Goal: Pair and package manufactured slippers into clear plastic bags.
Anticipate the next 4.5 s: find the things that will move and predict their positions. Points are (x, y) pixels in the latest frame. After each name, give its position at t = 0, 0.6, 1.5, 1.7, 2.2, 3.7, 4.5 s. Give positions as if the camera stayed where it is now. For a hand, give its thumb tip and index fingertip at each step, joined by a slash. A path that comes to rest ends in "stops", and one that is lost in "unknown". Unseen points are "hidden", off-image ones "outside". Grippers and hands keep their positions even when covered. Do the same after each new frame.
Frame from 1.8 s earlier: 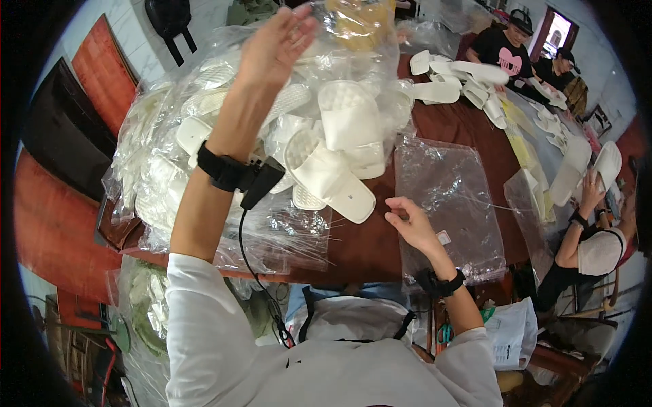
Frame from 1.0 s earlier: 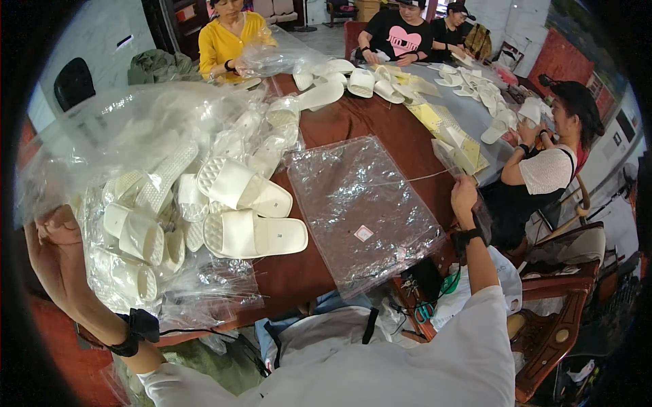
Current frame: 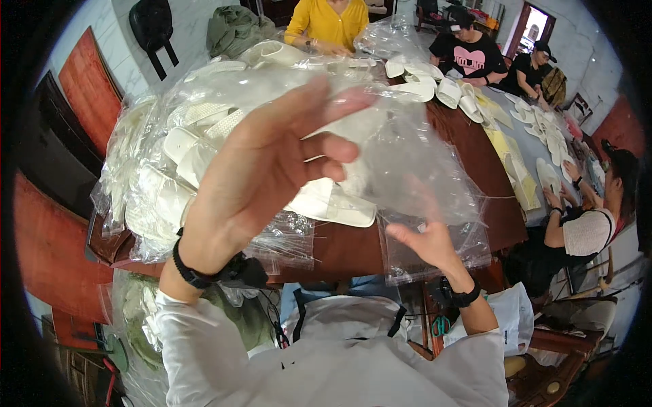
clear plastic bag: (372, 148) (408, 189) (403, 225) (409, 224) (442, 211) hidden hidden
white slide slipper: (328, 201) (328, 201) (328, 201) (328, 201) (328, 201) (334, 216) (352, 245)
white slide slipper: (339, 144) (339, 144) (339, 144) (339, 144) (339, 144) (340, 165) (390, 233)
left hand: (298, 83)/(337, 83) (343, 130)/(333, 123) (362, 172)/(363, 175) (364, 162)/(369, 169) (398, 146)/(401, 149) (311, 209)/(308, 195) (333, 226)/(336, 209)
right hand: (392, 223)/(410, 181) (470, 217)/(463, 221) (461, 185)/(455, 187) (472, 180)/(467, 181) (465, 255)/(478, 233) (379, 179)/(376, 178) (418, 264)/(427, 250)

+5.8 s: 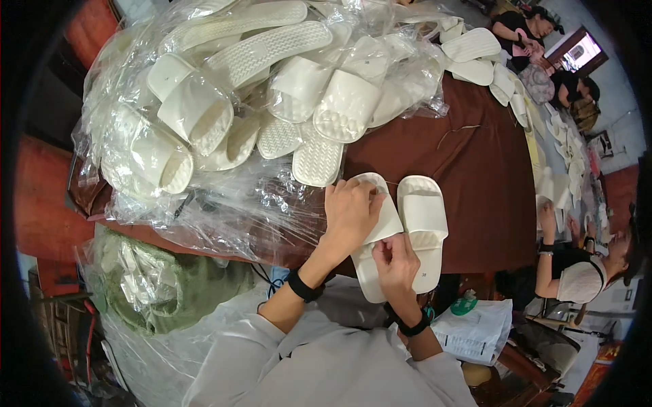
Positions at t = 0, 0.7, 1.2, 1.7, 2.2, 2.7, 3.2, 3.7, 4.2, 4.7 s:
white slide slipper: (377, 234) (376, 241) (375, 243) (375, 244) (375, 244) (366, 247) (376, 216) stops
clear bag of plastic ties: (250, 216) (250, 216) (250, 216) (250, 216) (250, 216) (250, 216) (241, 214) (229, 209) (236, 195) (220, 205)
left hand: (378, 196)/(373, 191) (380, 193)/(382, 191) (380, 193)/(379, 193) (380, 194)/(378, 195) (383, 192)/(382, 187) (268, 209)/(254, 179) (246, 236)/(219, 190) (218, 161)/(225, 150) (250, 81)/(268, 72) (236, 167)/(233, 145)
right hand: (379, 244)/(386, 242) (402, 191)/(404, 181) (391, 195)/(394, 192) (389, 200)/(391, 194) (394, 193)/(394, 188) (364, 243)/(366, 208) (367, 209)/(369, 180) (318, 230)/(322, 221) (319, 210)/(315, 177) (306, 194)/(300, 171)

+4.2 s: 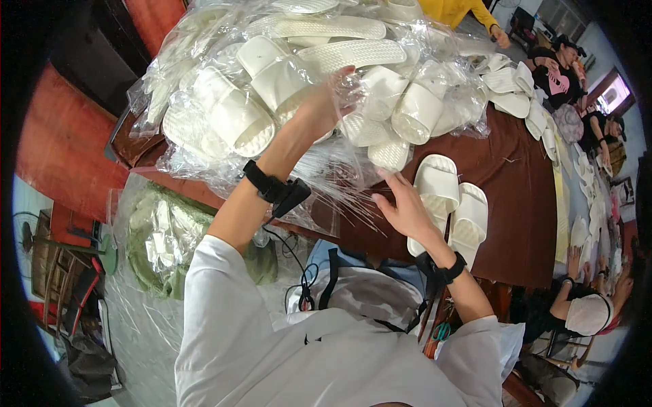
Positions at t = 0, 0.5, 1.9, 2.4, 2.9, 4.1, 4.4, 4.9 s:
clear bag of plastic ties: (311, 168) (295, 173) (294, 179) stops
thin clear plastic tie: hidden hidden (379, 197) (379, 213) (398, 213) (465, 232) (474, 233) (488, 243)
left hand: (342, 76)/(355, 73) (316, 143)/(314, 126) (356, 210)/(360, 196) (362, 211)/(366, 200) (334, 205)/(341, 199) (328, 203)/(334, 196) (325, 204)/(330, 197) (319, 206)/(327, 199)
right hand: (379, 196)/(382, 167) (368, 183)/(366, 162) (401, 199)/(402, 195) (400, 200)/(403, 193) (444, 220)/(445, 218) (478, 239)/(477, 237) (485, 244)/(484, 242) (497, 252)/(498, 253)

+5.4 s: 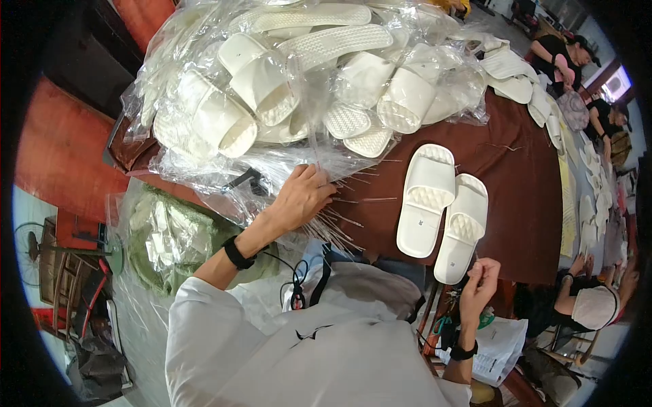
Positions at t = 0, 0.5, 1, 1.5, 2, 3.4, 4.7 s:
thin clear plastic tie: (475, 254) (467, 266) (453, 284) (427, 243) (437, 239) (459, 193) (458, 182)
left hand: (326, 203)/(334, 190) (346, 221)/(352, 209) (402, 181)/(414, 186) (429, 246)/(423, 245) (439, 247)/(430, 253) (462, 183)/(456, 182) (453, 179)/(447, 174)
right hand: (479, 265)/(477, 266) (472, 271)/(473, 272) (457, 294)/(461, 291) (439, 249)/(440, 244) (438, 247)/(434, 241) (454, 215)/(453, 209) (468, 190)/(468, 181)

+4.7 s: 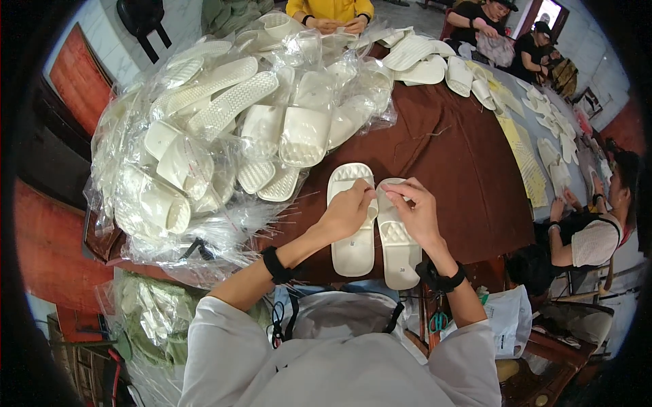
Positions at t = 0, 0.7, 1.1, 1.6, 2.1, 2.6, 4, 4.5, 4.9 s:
white slide slipper: (351, 220) (351, 220) (351, 220) (351, 219) (344, 217) (340, 217) (333, 231) stops
thin clear plastic tie: (377, 191) (383, 197) (377, 200) (363, 181) (360, 182) (356, 184) (357, 194) (370, 191) (368, 192)
left hand: (371, 190)/(366, 188) (386, 197)/(380, 217) (374, 202)/(372, 207) (353, 221)/(358, 224) (346, 209)/(351, 204) (350, 219)/(352, 204) (349, 210)/(344, 197) (360, 196)/(359, 191) (358, 195)/(358, 190)
right hand: (390, 195)/(386, 187) (387, 196)/(381, 191) (388, 197)/(388, 194) (376, 177)/(373, 173) (369, 181)/(367, 177) (367, 185)/(362, 180) (369, 193)/(365, 192) (378, 193)/(378, 186) (377, 197)/(380, 194)

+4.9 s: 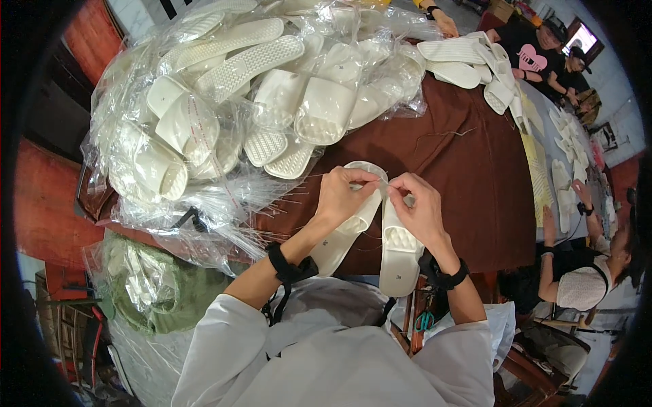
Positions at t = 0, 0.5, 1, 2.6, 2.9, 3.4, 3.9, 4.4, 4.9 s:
white slide slipper: (346, 218) (346, 218) (346, 218) (346, 218) (346, 218) (346, 218) (354, 222) (425, 228) (502, 209)
white slide slipper: (401, 239) (401, 239) (401, 239) (401, 239) (401, 239) (401, 239) (407, 237) (466, 227) (522, 219)
left hand: (373, 184)/(374, 178) (374, 185)/(375, 178) (376, 189)/(378, 182) (371, 189)/(376, 184) (372, 191)/(377, 187) (350, 190)/(345, 161) (349, 227)/(336, 189) (393, 248)/(392, 212) (385, 263)/(397, 247)
right hand: (393, 190)/(397, 188) (394, 190)/(397, 189) (389, 190)/(395, 189) (389, 190)/(394, 189) (389, 189)/(394, 189) (423, 215)/(426, 211) (379, 238)/(394, 220) (443, 219)/(451, 226) (517, 206)/(522, 217)

